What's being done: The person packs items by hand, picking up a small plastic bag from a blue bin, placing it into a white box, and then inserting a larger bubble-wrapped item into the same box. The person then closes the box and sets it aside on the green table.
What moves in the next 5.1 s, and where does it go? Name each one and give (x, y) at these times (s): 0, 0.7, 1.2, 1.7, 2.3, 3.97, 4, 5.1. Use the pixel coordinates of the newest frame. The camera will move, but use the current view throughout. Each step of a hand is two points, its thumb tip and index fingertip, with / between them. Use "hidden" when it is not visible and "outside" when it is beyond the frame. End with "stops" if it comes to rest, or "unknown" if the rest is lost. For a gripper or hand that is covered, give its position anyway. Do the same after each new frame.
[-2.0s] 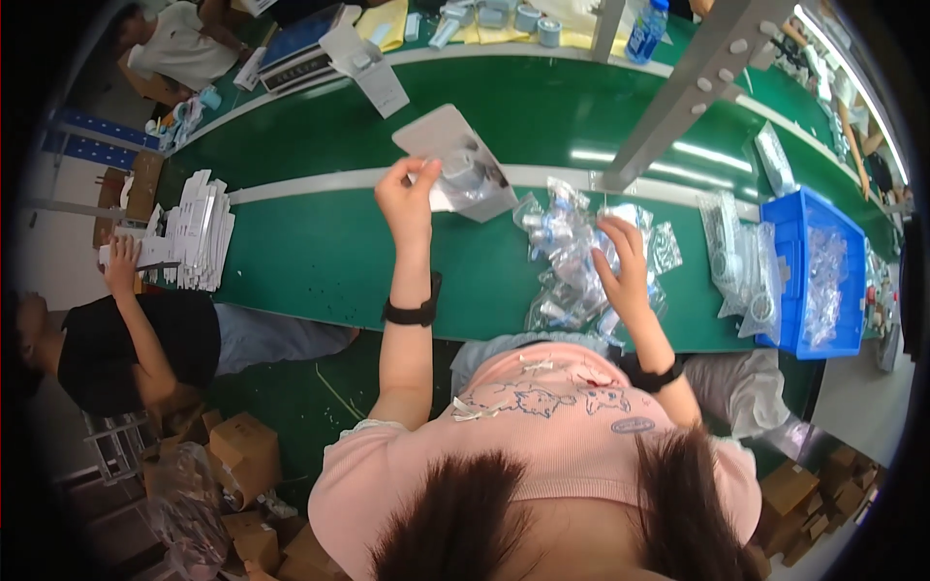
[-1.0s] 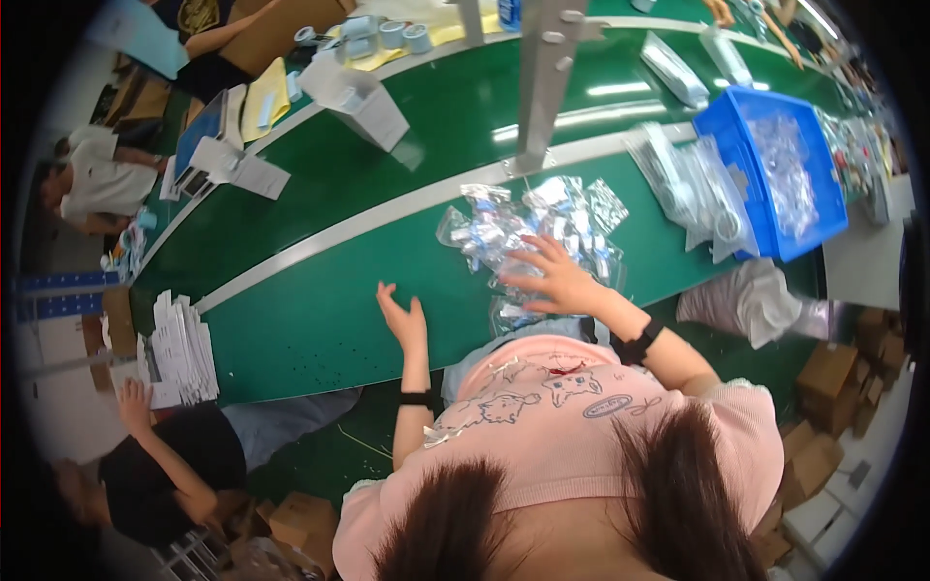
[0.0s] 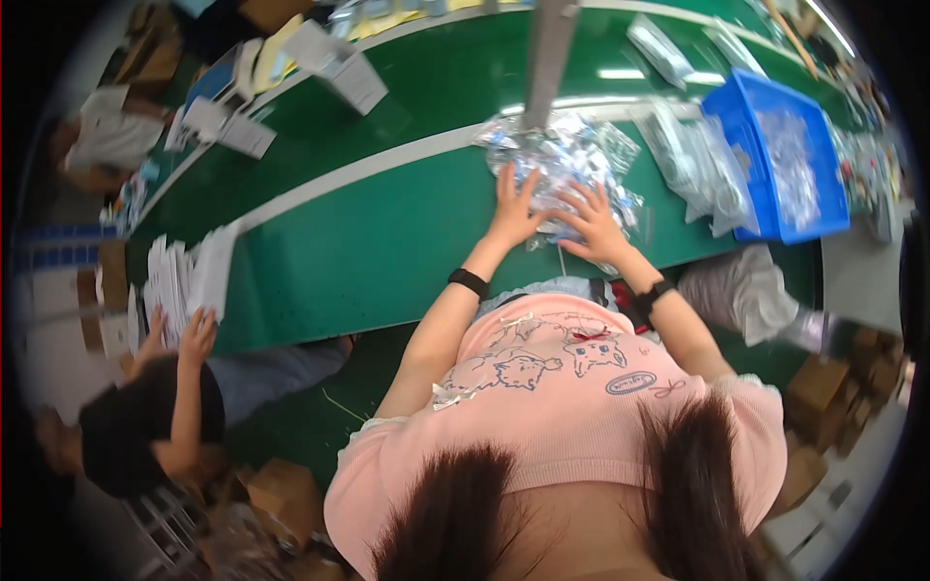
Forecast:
white carton box: (211, 273) (270, 248) (409, 235) (446, 260) (446, 229) (480, 216) (481, 216) (432, 211)
pile of small plastic accessory bags: (559, 167) (561, 169) (561, 186) stops
bubble-wrapped handheld fan: (658, 51) (658, 51) (658, 51) (613, 71) (596, 69) (518, 108) (510, 113) (385, 215)
left hand: (547, 213)/(536, 172) (281, 243)/(240, 231) (435, 262)/(390, 216) (460, 269)/(430, 233) (461, 253)/(429, 193) (494, 234)/(456, 164) (494, 229)/(450, 168) (427, 232)/(404, 223)
right hand: (566, 237)/(557, 209) (550, 210)/(538, 195) (626, 128)/(624, 111) (609, 72)/(618, 55) (599, 96)/(602, 47) (577, 93)/(619, 57) (560, 97)/(607, 59) (500, 137)/(493, 118)

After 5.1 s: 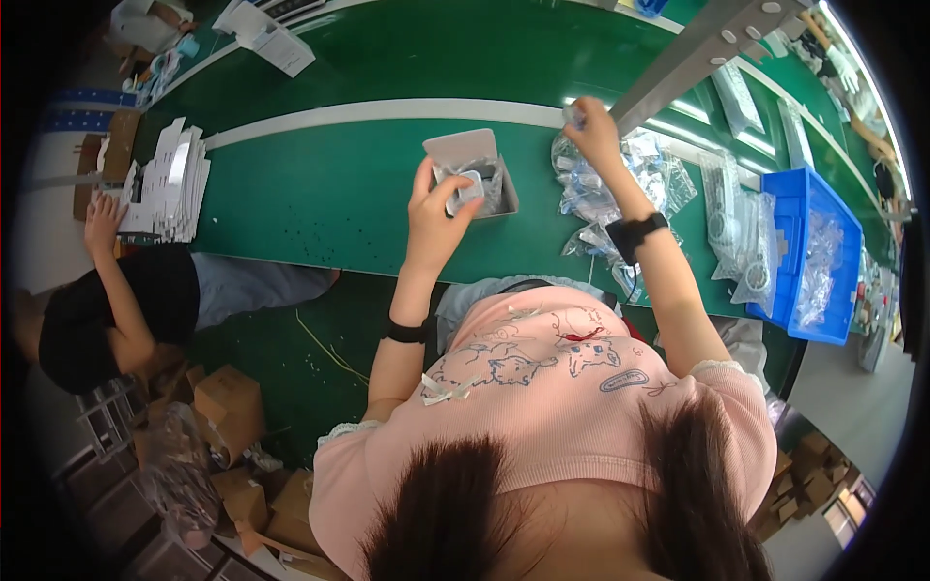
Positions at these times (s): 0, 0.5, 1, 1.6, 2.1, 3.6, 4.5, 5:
white carton box: (477, 177) (473, 198) (468, 172) outside (360, 41) stops
white carton box: hidden hidden (236, 154) (236, 154) (236, 154) (527, 215) (506, 164) (500, 163)
bubble-wrapped handheld fan: (735, 99) (735, 99) (735, 99) (735, 99) (615, 6) (637, 135) (506, 173) (504, 171)
small plastic accessory bag: (574, 116) (477, 185) (473, 167) hidden hidden hidden hidden hidden
left hand: (477, 202)/(457, 184) (463, 183)/(451, 179) (451, 159)/(441, 164) (492, 21)/(475, 12) (287, 161)/(247, 160) (529, 217)/(504, 145) (502, 198)/(460, 161) (487, 181)/(474, 166)
right hand: (571, 130)/(571, 109) (513, 211)/(497, 196) (539, 180)/(533, 163) (696, 111)/(701, 96) (655, 81)/(662, 65) (632, 123)/(666, 98) (656, 159)/(650, 141) (639, 164)/(642, 146)

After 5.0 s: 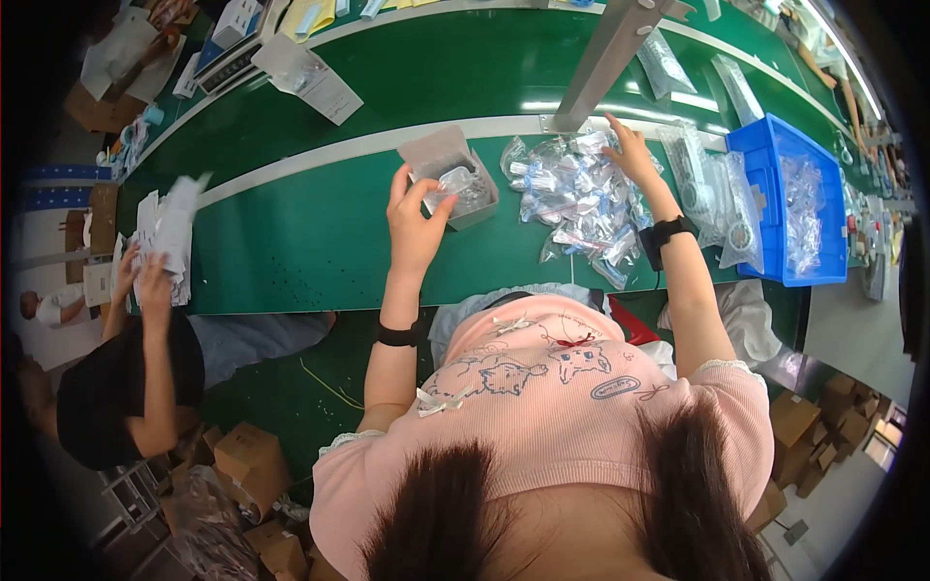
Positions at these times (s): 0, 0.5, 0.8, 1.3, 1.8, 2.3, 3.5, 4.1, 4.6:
white carton box: (452, 180) (452, 184) (447, 180) (439, 179) (431, 167) (437, 22) (276, 65) stops
white carton box: (177, 218) (177, 218) (177, 218) (177, 218) (177, 218) (367, 149) (502, 104) (487, 156) (455, 202)
bubble-wrapped handheld fan: (663, 65) (663, 65) (663, 65) (663, 65) (663, 65) (663, 65) (625, 87) (499, 166) (466, 207)
small plastic accessory bag: (599, 141) (620, 128) (454, 178) (445, 176) (456, 199) (442, 51) hidden hidden hidden
left hand: (452, 200)/(437, 188) (435, 180)/(422, 184) (438, 175)/(426, 178) (433, 175)/(424, 179) (354, 171)/(317, 150) (378, 196)/(355, 133) (517, 183)/(468, 148) (502, 207)/(447, 182) (475, 242)/(422, 212)
right hand: (603, 154)/(603, 135) (604, 149)/(614, 130) (493, 195)/(476, 186) (482, 210)/(465, 197) (465, 210)/(466, 133) (440, 71)/(469, 18) (660, 115)/(683, 107) (579, 172)/(583, 147) (624, 181)/(631, 171)

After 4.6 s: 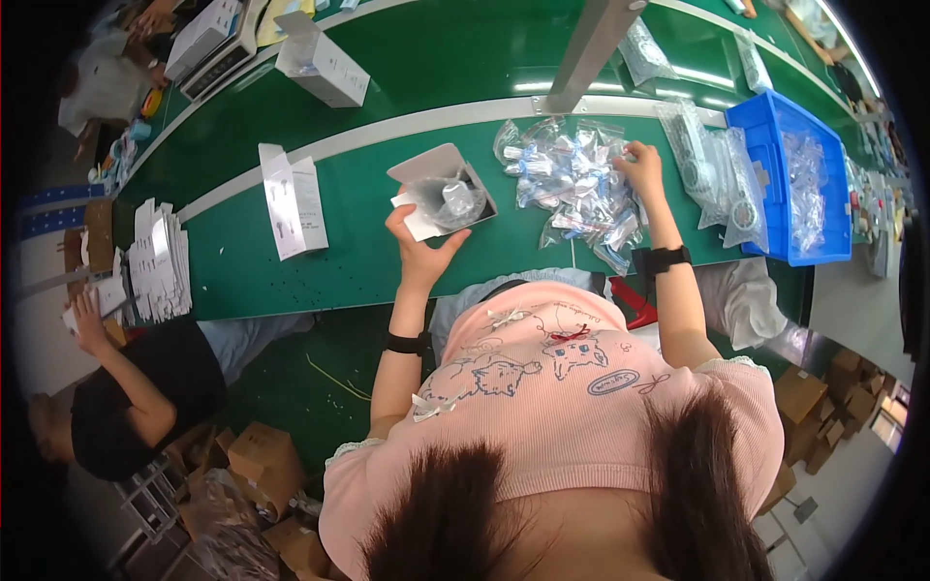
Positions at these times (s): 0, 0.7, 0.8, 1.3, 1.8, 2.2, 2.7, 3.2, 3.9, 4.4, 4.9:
white carton box: (442, 195) (444, 186) (444, 183) (441, 183) (435, 144) (421, 33) (406, 44) (406, 44) outside (246, 60) (246, 60)
white carton box: hidden hidden hidden (150, 247) (284, 201) (410, 188) (430, 159) (458, 161) (432, 141) (418, 164) (496, 191)
bubble-wrapped handheld fan: (644, 54) (644, 54) (644, 54) (644, 54) (644, 54) (644, 54) (644, 54) (534, 39) (595, 37) (672, 133) (560, 83)
small plastic accessory bag: (618, 154) (576, 143) (513, 158) (445, 188) (444, 149) hidden hidden hidden hidden hidden hidden
left hand: (468, 232)/(411, 206) (445, 204)/(425, 194) (438, 196)/(422, 194) (432, 190)/(420, 190) (309, 206)/(273, 184) (436, 232)/(419, 169) (454, 197)/(438, 140) (445, 193)/(408, 124) (369, 17)/(325, 21) (435, 141)/(422, 113) (495, 202)/(469, 134)
right hand: (619, 158)/(626, 148) (607, 128)/(615, 105) (549, 150)/(547, 131) (476, 238)/(459, 213) (452, 175)/(449, 95) (437, 74)/(452, 12) (603, 40)/(607, 27) (525, 35)/(535, 4) (599, 47)/(614, 29) (693, 127)/(700, 120) (596, 68)/(618, 55)

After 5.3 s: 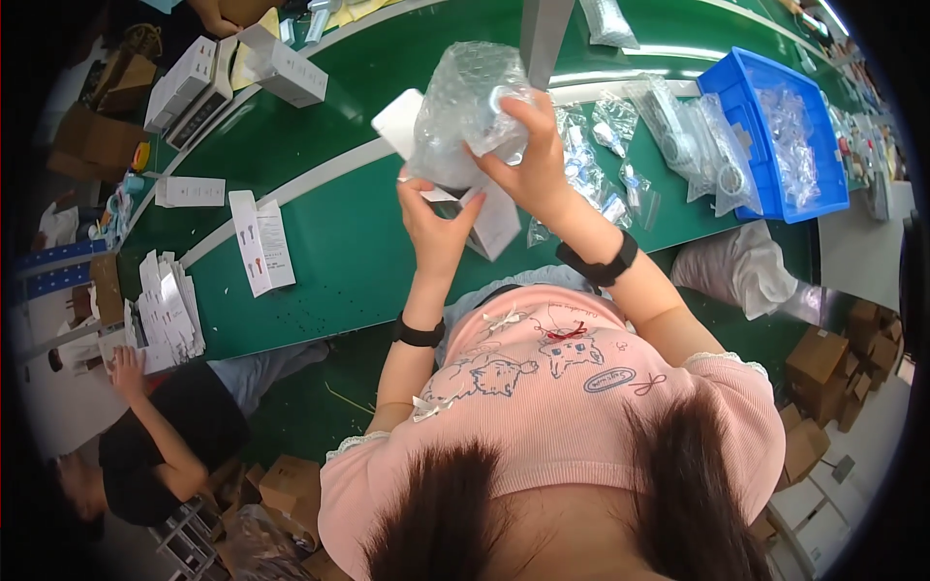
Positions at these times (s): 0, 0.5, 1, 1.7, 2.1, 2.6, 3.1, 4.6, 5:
white carton box: (472, 203) (429, 175) (405, 199) (407, 191) (371, 81) (215, 133) stops
white carton box: hidden hidden (274, 227) (274, 227) (274, 227) (274, 227) (314, 211) (430, 160) (426, 159)
bubble-wrapped handheld fan: (468, 116) (433, 177) (405, 202) hidden hidden hidden hidden hidden hidden
bubble-wrapped handheld fan: (607, 22) (607, 22) (607, 22) (607, 22) (607, 22) (521, 25) (608, 69) (433, 159) hidden
small plastic accessory bag: hidden (588, 120) (545, 118) (415, 197) hidden hidden hidden hidden hidden
small plastic accessory bag: hidden hidden hidden hidden hidden hidden hidden (620, 142) (430, 153)
left hand: (480, 200)/(431, 185) (457, 208)/(413, 203) (412, 220)/(393, 216) (395, 205)/(385, 213) (336, 76)/(326, 82) (320, 100)/(286, 83) (332, 216)/(299, 185) (441, 183)/(411, 173) (415, 165)/(405, 171)
right hand: (479, 139)/(514, 95) (582, 121)/(583, 98) (553, 134)/(559, 106) (447, 212)/(425, 193) (579, 84)/(576, 66) (517, 15)/(546, 0) (614, 39)/(625, 30) (619, 147)/(626, 123) (472, 167)/(457, 150)

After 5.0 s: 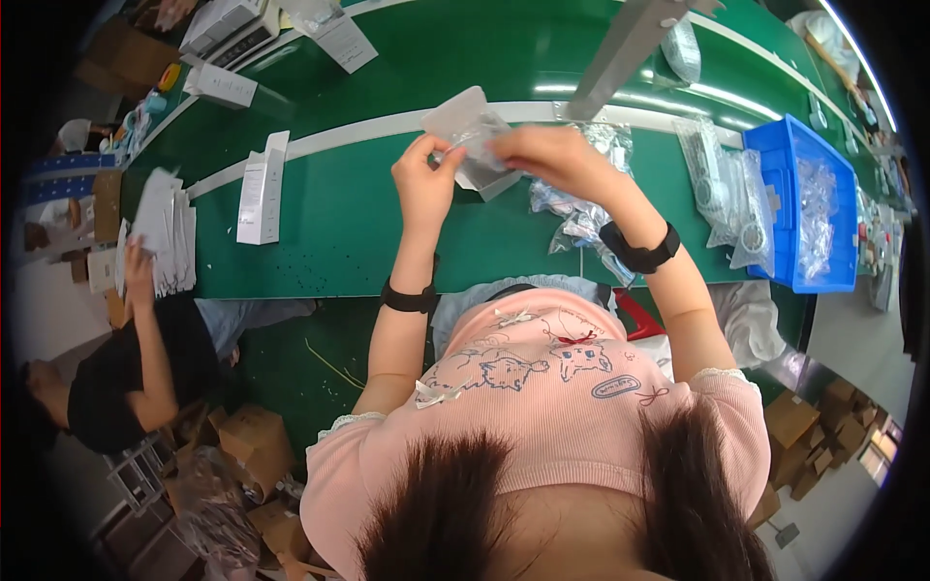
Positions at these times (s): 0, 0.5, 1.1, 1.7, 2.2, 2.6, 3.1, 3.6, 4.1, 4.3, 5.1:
white carton box: (472, 145) (487, 130) (460, 4) (395, 23) stops
white carton box: (154, 208) (154, 208) (314, 156) (431, 181) (477, 134) (498, 175) (449, 165) (441, 178) (442, 169) (446, 182) outside
white carton box: hidden hidden hidden hidden hidden hidden hidden hidden hidden (106, 253) (285, 205)
bubble-wrapped handheld fan: (680, 48) (680, 48) (680, 48) (633, 43) (689, 132) (542, 102) (462, 171) (449, 181) hidden hidden hidden
small plastic accessory bag: hidden hidden hidden hidden hidden hidden (518, 144) (546, 111) (453, 177) (455, 197) hidden
left hand: (460, 148)/(447, 152) (412, 133)/(380, 115) (331, 188)/(295, 154) (444, 209)/(420, 160) (493, 188)/(454, 137) (525, 196)/(468, 170) (486, 202)/(421, 190) (442, 191)/(424, 187) (398, 168)/(385, 164) (266, 180)/(227, 182) (334, 207)/(285, 168)
right hand: (520, 165)/(511, 145) (501, 173)/(503, 101) (469, 35)/outside (622, 23)/(649, 13) (704, 115)/(695, 97) (558, 106)/(612, 80) (527, 152)/(524, 132) (532, 133)/(543, 105) (487, 221)/(459, 193) (474, 222)/(469, 137) outside

